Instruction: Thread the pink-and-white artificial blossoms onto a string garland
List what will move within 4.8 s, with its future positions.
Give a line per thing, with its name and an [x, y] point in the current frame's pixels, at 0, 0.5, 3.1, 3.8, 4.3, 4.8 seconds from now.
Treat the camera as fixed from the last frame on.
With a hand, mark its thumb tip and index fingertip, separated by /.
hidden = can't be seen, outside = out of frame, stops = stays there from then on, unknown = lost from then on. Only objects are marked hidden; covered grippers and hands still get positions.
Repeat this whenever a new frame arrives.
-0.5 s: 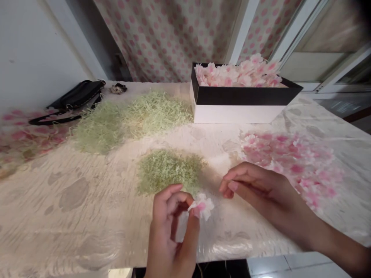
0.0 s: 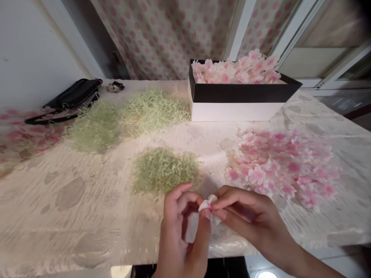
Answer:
pink-and-white blossom: [209, 205] [211, 208] hidden outside outside outside
left hand: [206, 206]/[194, 186] [208, 208]/[194, 189] [158, 178]/[162, 184] [209, 271]/outside [205, 273]/outside [208, 274]/outside
right hand: [216, 211]/[213, 214] [218, 217]/[224, 224] unknown

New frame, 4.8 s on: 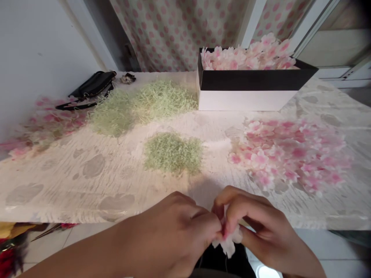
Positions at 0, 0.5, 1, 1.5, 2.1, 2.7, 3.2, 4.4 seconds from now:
pink-and-white blossom: [228, 239] [242, 212] [226, 257] hidden hidden hidden hidden hidden
pink-and-white blossom: hidden hidden hidden hidden [220, 183] [222, 191] [232, 212] [222, 202]
thin green branching stem: hidden [220, 195] [195, 191] [203, 204] hidden hidden hidden hidden
left hand: [203, 226]/[213, 238] [200, 206]/[232, 210] [208, 207]/[215, 235] [212, 208]/[217, 229] [216, 182]/[217, 178] [199, 193]/[213, 188] [206, 228]/[226, 206] [227, 212]/[210, 222]
right hand: [230, 224]/[226, 241] [240, 210]/[245, 210] [222, 236]/[227, 260] [242, 153]/[235, 157] [229, 158]/[233, 160] [252, 182]/[258, 191] [230, 197]/[238, 214] [230, 199]/[234, 198]

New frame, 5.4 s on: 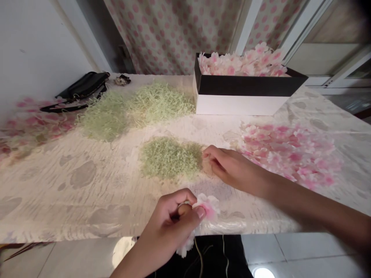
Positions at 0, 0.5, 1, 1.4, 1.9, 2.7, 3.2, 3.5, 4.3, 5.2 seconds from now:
pink-and-white blossom: [185, 246] hidden hidden hidden hidden hidden hidden hidden hidden [207, 259]
pink-and-white blossom: [206, 207] [209, 203] [215, 210] [227, 216] [248, 245] [244, 261] [258, 261] [247, 250] [238, 256] [249, 219]
thin green branching stem: hidden hidden hidden hidden hidden [200, 222] [212, 231] [226, 233] hidden [225, 216]
left hand: [204, 203]/[193, 221] [207, 202]/[196, 224] [214, 210]/[210, 233] [217, 227]/[225, 236] [207, 222]/[217, 206] [210, 231]/[205, 189] [208, 225]/[208, 211] [213, 232]/[226, 238] [219, 248]/[237, 262] [202, 235]/[225, 238]
right hand: [213, 160]/[205, 162] [223, 195]/[229, 200] [227, 217]/[226, 228] [227, 214]/[224, 219] [242, 244]/[248, 256] [241, 267]/outside [258, 277]/[268, 274] [245, 253]/[248, 265] [239, 235]/[241, 264] [247, 218]/[253, 220]

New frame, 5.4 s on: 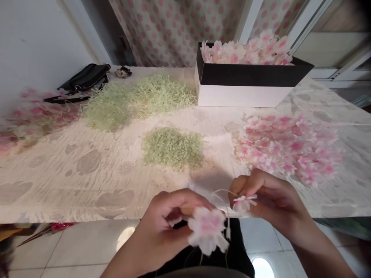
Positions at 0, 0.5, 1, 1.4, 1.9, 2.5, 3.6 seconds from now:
pink-and-white blossom: [208, 229] [204, 201] [220, 262] [238, 263] [234, 262] [213, 232] [197, 207]
pink-and-white blossom: [244, 202] [225, 214] [222, 229] [220, 231] hidden hidden hidden
thin green branching stem: [221, 198] [216, 206] [211, 215] [228, 209] [219, 222] [200, 213] [185, 191]
left hand: [211, 223]/[218, 218] [205, 211]/[210, 229] [200, 241]/[223, 267] [203, 213]/[219, 215] [219, 220]/[229, 228] [216, 194]/[210, 202] [204, 174]/[194, 194]
right hand: [241, 201]/[249, 203] [224, 217]/[216, 197] [217, 204]/[218, 211] [226, 219]/[225, 195] [247, 176]/[243, 165] [247, 143]/[238, 144] [221, 165]/[209, 155]

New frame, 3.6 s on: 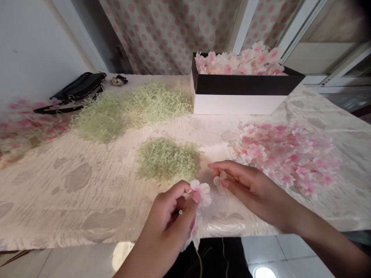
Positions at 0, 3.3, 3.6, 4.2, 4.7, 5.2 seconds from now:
pink-and-white blossom: [193, 232] outside outside [164, 266] hidden hidden
pink-and-white blossom: [199, 193] [193, 222] [186, 223] [181, 218] [187, 215] [196, 211]
small white petal piece: [220, 181] [216, 189] stops
left hand: [201, 192]/[190, 215] [190, 219]/[184, 246] [179, 222]/[170, 254] [174, 216]/[161, 247] unknown

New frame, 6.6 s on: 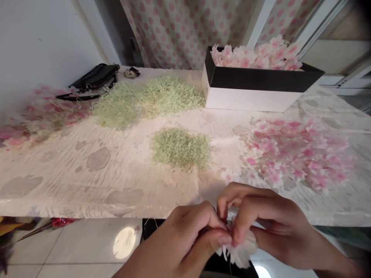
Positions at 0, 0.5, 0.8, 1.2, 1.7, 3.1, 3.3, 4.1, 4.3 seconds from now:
pink-and-white blossom: [217, 248] [216, 271] outside [237, 235] hidden hidden hidden hidden hidden
pink-and-white blossom: [241, 246] [244, 258] [246, 266] [245, 204] [298, 34] hidden hidden hidden hidden
pale pink petal layer: hidden hidden hidden hidden hidden hidden hidden [228, 181] [220, 183]
left hand: [218, 230]/[220, 245] [227, 241]/[227, 257] [234, 256]/[234, 274] [210, 215]/[235, 208] [186, 182]/[198, 181] [216, 178]/[211, 179] [210, 179]/[207, 179] [216, 181]/[215, 181] [217, 182]/[216, 183]
right hand: [232, 229]/[240, 255] [235, 237]/[245, 261] [236, 246]/[247, 266] [238, 208]/[250, 204] [298, 35]/[311, 21] [255, 138]/[254, 141] [256, 132]/[250, 138] [233, 176]/[236, 190] [231, 179]/[222, 188]

